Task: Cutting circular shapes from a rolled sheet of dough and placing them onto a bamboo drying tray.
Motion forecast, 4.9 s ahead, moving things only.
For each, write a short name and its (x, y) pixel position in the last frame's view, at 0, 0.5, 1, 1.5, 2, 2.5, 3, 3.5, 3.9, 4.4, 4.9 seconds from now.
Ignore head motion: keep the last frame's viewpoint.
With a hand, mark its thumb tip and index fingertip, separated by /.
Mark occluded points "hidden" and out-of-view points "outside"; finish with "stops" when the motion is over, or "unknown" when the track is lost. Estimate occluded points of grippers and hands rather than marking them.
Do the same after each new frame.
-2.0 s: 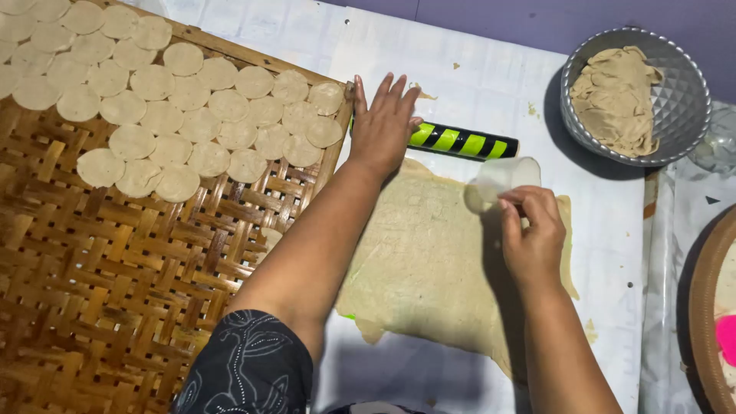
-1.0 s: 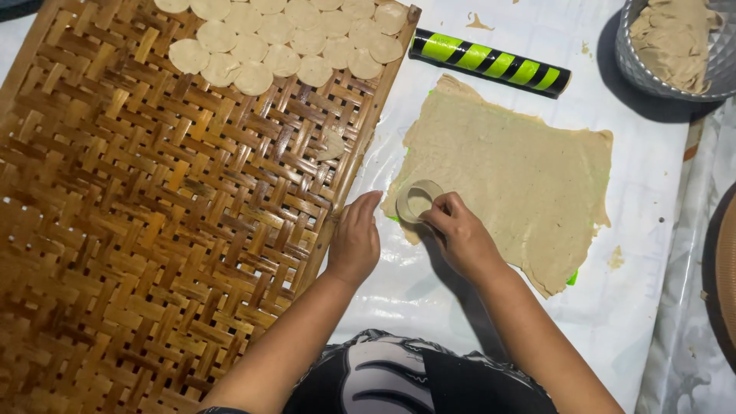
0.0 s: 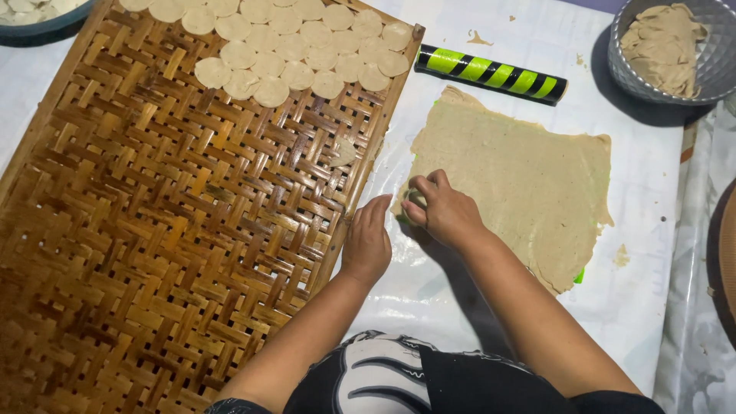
clear plastic round cutter: (415, 205) (463, 203) (458, 220) (458, 219) (501, 230) (496, 234) (555, 242) (540, 244) (539, 243) (590, 253) (581, 254)
right hand: (404, 204)/(414, 187) (454, 199)/(462, 181) (442, 222)/(453, 208) (444, 218)/(454, 203) (488, 227)/(501, 212) (483, 234)/(495, 218) (548, 234)/(561, 217) (528, 236)/(542, 225) (528, 233)/(543, 222) (583, 245)/(597, 233) (575, 244)/(590, 235)

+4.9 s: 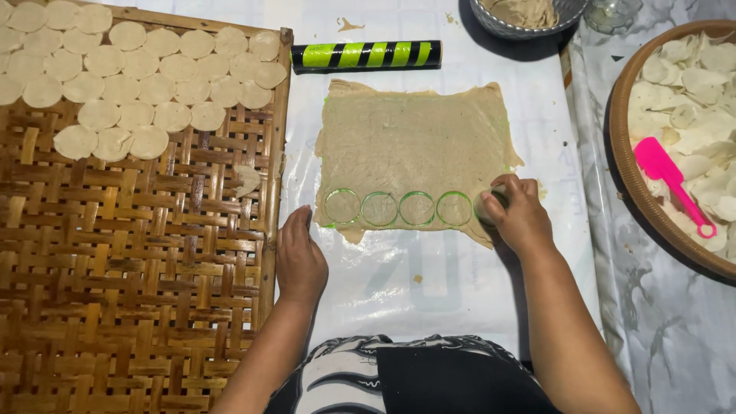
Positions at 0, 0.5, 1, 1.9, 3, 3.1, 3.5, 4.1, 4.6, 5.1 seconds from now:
clear plastic round cutter: (492, 206) (510, 170) (499, 173) (464, 173) (430, 180) (430, 180) (428, 176) (392, 179) (390, 179) (368, 176)
right hand: (484, 198)/(495, 186) (504, 157)/(517, 147) (491, 162)/(503, 153) (455, 166)/(467, 157) (417, 173)/(429, 160) (418, 171)/(429, 158) (414, 174)/(426, 161) (378, 177)/(388, 164) (377, 176)/(387, 166) (354, 173)/(362, 159)

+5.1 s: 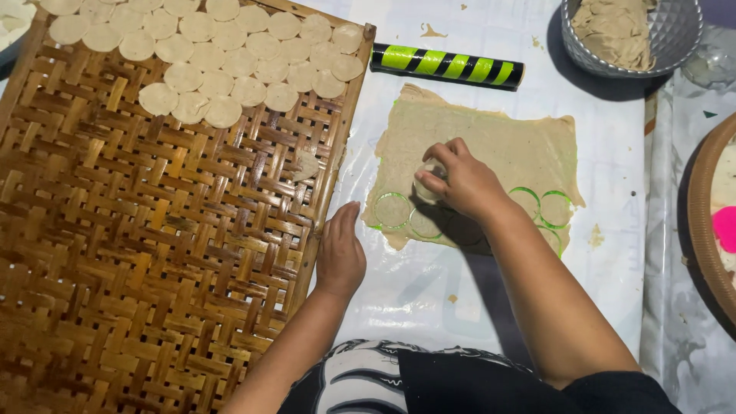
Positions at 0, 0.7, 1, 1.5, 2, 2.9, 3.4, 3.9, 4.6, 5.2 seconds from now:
clear plastic round cutter: (431, 182) (413, 180) (414, 171) (395, 149) (414, 141) (437, 150) (481, 159) (476, 161) (517, 168) (532, 167)
right hand: (418, 176)/(428, 163) (400, 179)/(411, 165) (402, 163)/(410, 151) (385, 148)/(395, 135) (403, 126)/(412, 118) (426, 141)/(438, 133) (472, 151)/(483, 140) (467, 150)/(479, 144) (508, 157)/(518, 149) (535, 142)/(538, 140)

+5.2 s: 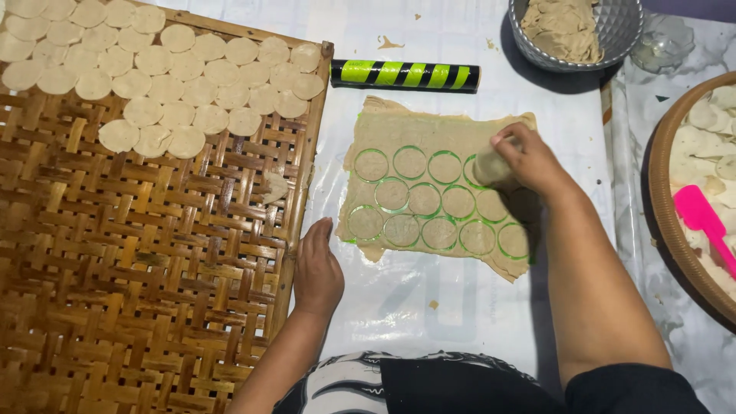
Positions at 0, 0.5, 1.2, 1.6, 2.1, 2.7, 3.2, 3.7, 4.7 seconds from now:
clear plastic round cutter: (495, 166) (519, 169) (535, 141) (523, 133) (522, 130) (489, 136) (474, 131) (457, 135) (427, 131)
right hand: (493, 142)/(498, 139) (512, 154)/(521, 149) (535, 115)/(547, 113) (524, 108)/(535, 111) (521, 106)/(533, 103) (483, 115)/(493, 114) (466, 112)/(476, 104) (446, 121)/(455, 114) (413, 117)/(424, 110)

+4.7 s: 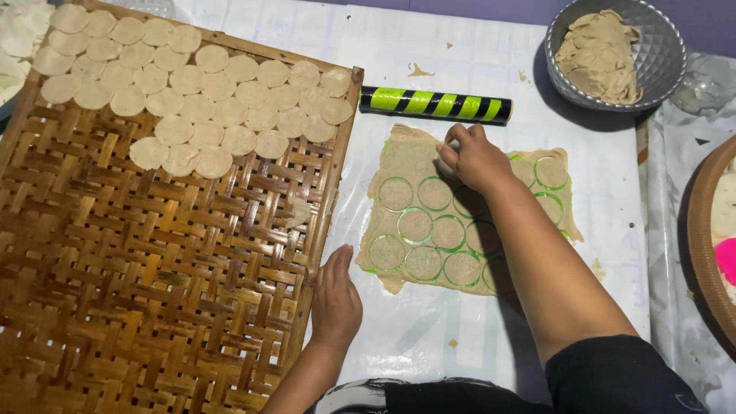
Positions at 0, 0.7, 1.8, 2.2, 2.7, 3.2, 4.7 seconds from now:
clear plastic round cutter: (449, 159) (410, 157) (534, 115) stops
pink spatula: (727, 261) (727, 261) (727, 261) (727, 261) outside (641, 298) (641, 177)
right hand: (439, 149)/(449, 143) (400, 148)/(411, 141) (548, 125)/(563, 111) (696, 274)/(699, 269) outside (639, 317)/(631, 285) (644, 202)/(640, 175)

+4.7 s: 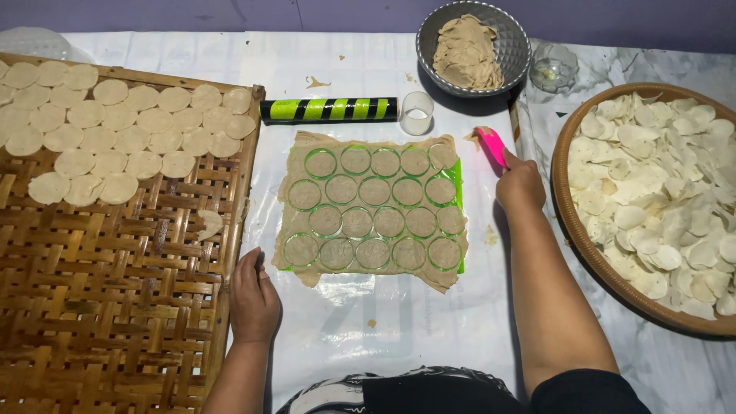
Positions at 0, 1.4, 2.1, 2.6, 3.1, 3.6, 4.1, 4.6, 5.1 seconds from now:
pink spatula: (495, 149) (397, 146) (315, 138) (268, 146) (247, 165) (330, 170) (373, 196) (430, 214) (429, 217)
clump of dough trimmings: hidden (376, 143) (296, 145) (254, 153) (236, 176) (265, 203) (260, 212) (276, 199) (288, 200)
left hand: (261, 272)/(256, 249) (257, 275)/(251, 250) (255, 276)/(251, 251) (254, 273)/(250, 249) (253, 272)/(246, 247) (252, 270)/(246, 247) (312, 196)/(317, 181) (267, 194)/(263, 177) (287, 213)/(278, 181)
right hand: (510, 172)/(504, 150) (413, 155)/(398, 146) (339, 144)/(319, 135) (301, 154)/(274, 139) (284, 189)/(255, 162) (348, 186)/(353, 177) (385, 216)/(389, 208) (434, 237)/(439, 228) (434, 241)/(438, 233)

